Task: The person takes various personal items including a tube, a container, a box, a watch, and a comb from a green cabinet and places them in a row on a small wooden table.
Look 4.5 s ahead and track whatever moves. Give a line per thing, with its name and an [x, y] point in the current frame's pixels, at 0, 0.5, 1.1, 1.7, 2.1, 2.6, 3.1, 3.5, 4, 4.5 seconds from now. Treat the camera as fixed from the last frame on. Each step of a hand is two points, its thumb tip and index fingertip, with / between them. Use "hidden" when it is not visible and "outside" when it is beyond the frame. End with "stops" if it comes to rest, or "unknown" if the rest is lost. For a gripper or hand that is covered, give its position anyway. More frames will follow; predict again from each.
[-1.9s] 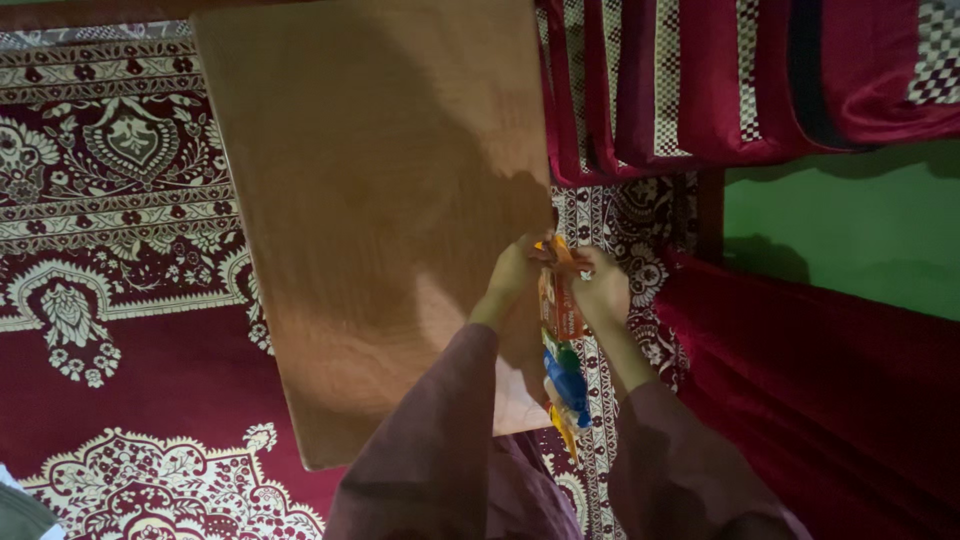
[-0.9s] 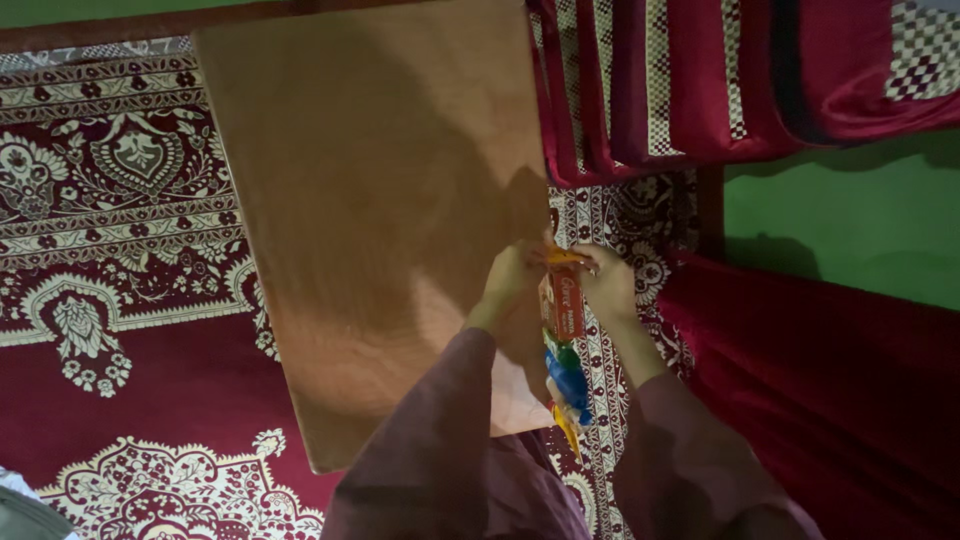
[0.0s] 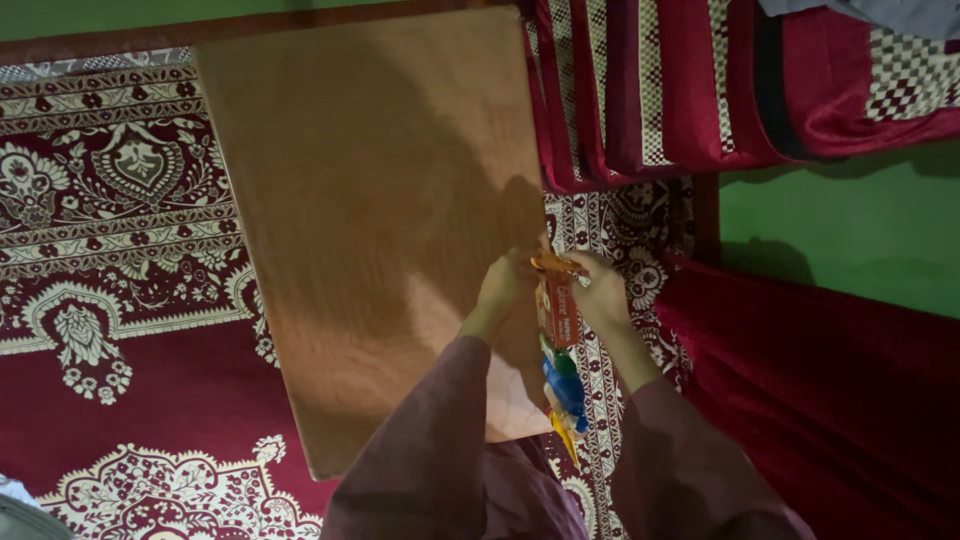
left hand: [534, 272]/[536, 254] [534, 277]/[541, 259] [534, 270]/[535, 252] [531, 269]/[538, 256] [531, 278]/[531, 266] [503, 328]/[499, 317] outside outside outside outside
right hand: [570, 278]/[566, 251] [568, 273]/[567, 251] [563, 271]/[568, 245] [562, 275]/[565, 240] [564, 275]/[576, 246] [507, 324]/[506, 310] outside outside outside outside

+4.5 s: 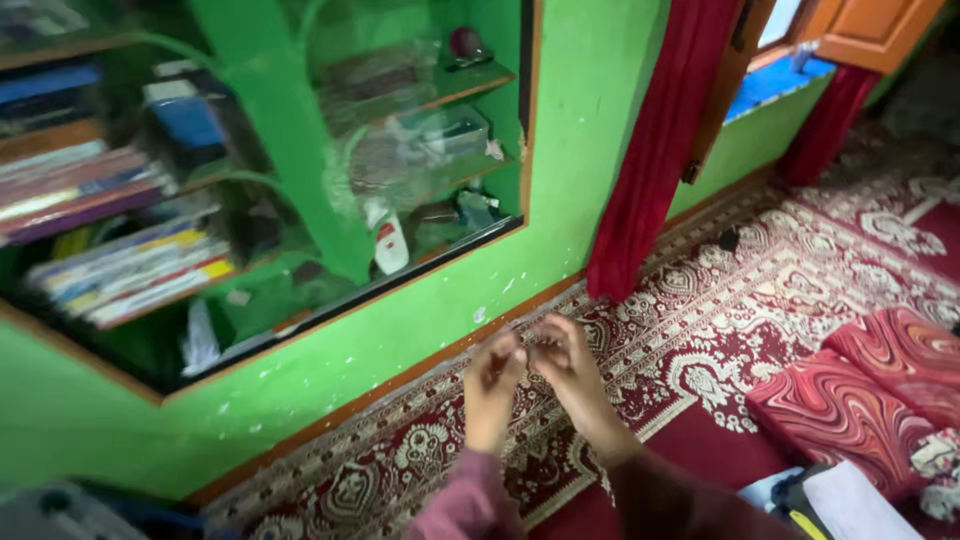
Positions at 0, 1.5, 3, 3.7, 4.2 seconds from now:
white tube with orange stripe: hidden [468, 13] [516, 6] [524, 72] [523, 90]
left hand: [518, 366]/[516, 352] [479, 41]/[483, 19] outside [539, 81]/[522, 50] [538, 94]/[521, 68]
right hand: [536, 365]/[547, 331] [493, 23]/[480, 6] [525, 28]/[522, 5] [541, 49]/[506, 42] [541, 65]/[510, 61]

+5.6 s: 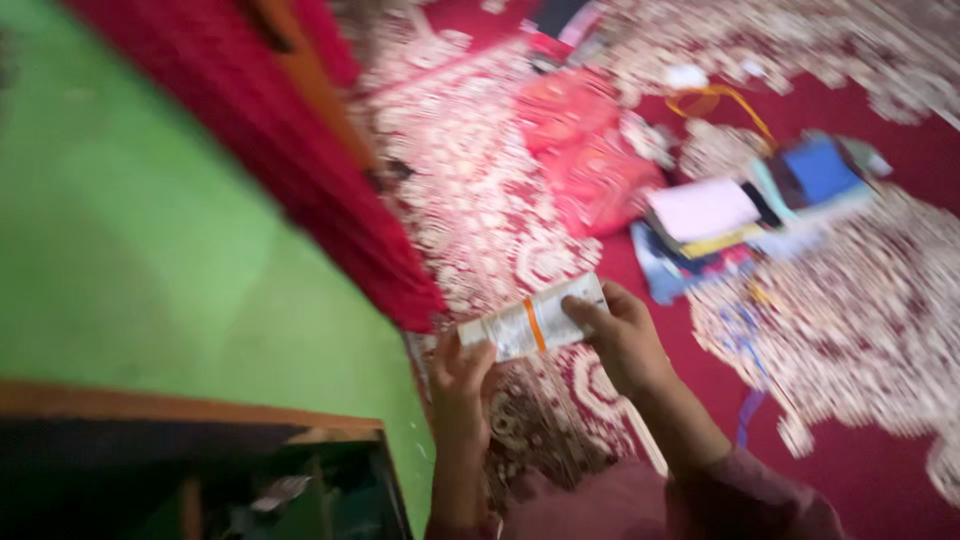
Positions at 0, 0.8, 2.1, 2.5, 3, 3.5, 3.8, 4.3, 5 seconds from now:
white tube with orange stripe: [533, 322] outside outside outside outside outside outside outside outside
left hand: [486, 349]/[480, 324] outside outside outside outside outside outside outside outside
right hand: [573, 303]/[565, 295] outside outside outside outside outside outside outside outside

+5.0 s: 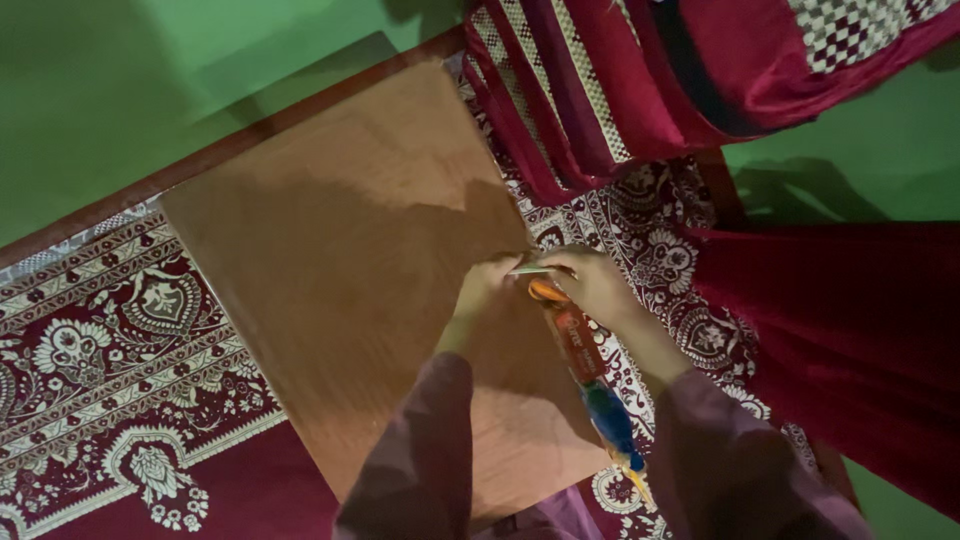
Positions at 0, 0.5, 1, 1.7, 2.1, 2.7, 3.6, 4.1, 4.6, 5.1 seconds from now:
white tube with orange stripe: [533, 270] [534, 268] [530, 262] [536, 263] [535, 268] [534, 275] [597, 277] [597, 277] hidden hidden
left hand: [512, 275]/[521, 259] [515, 276]/[527, 254] [512, 274]/[530, 246] [523, 273]/[539, 256] [520, 279]/[535, 259] [525, 284]/[537, 274] [557, 353]/[563, 320] outside outside outside
right hand: [554, 275]/[542, 261] [556, 279]/[551, 263] [573, 296]/[571, 272] [565, 303]/[555, 285] [559, 308]/[554, 282] [563, 284]/[560, 267] [581, 362]/[587, 321] outside outside outside

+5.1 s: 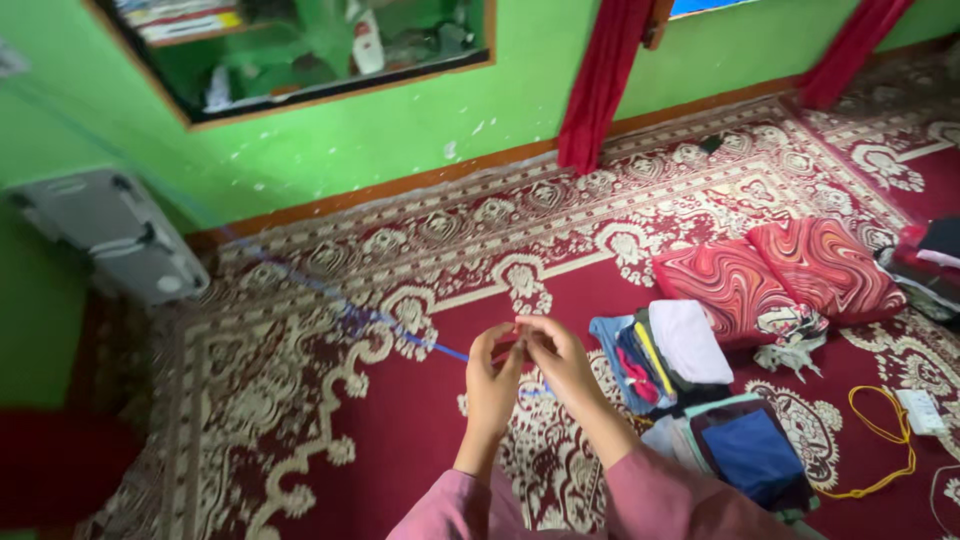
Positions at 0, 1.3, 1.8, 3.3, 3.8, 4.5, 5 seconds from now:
pink cylindrical container: hidden outside outside outside outside outside [599, 98]
left hand: [516, 346]/[509, 325] outside outside outside outside [615, 52]/[631, 39] [590, 168]/[612, 162]
right hand: [528, 341]/[518, 322] outside outside outside outside [622, 21]/[648, 6] [595, 149]/[616, 155]

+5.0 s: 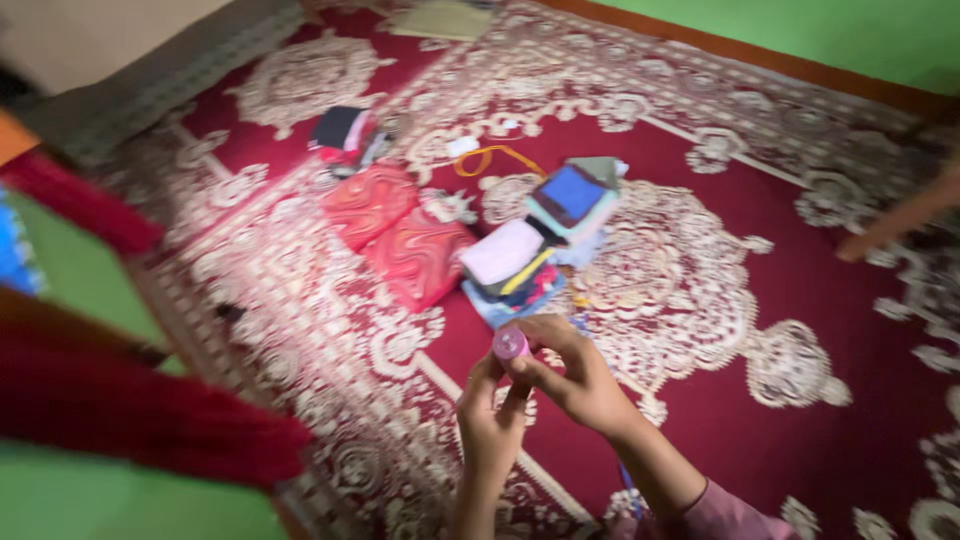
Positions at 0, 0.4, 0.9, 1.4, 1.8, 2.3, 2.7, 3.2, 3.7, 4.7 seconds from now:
pink cylindrical container: [510, 348] [860, 318] outside outside outside outside outside outside outside outside
left hand: [530, 376]/[511, 345] [801, 357]/[796, 312] outside outside outside outside outside outside outside outside
right hand: [518, 367]/[511, 335] [833, 338]/[833, 294] outside outside outside outside outside outside outside outside

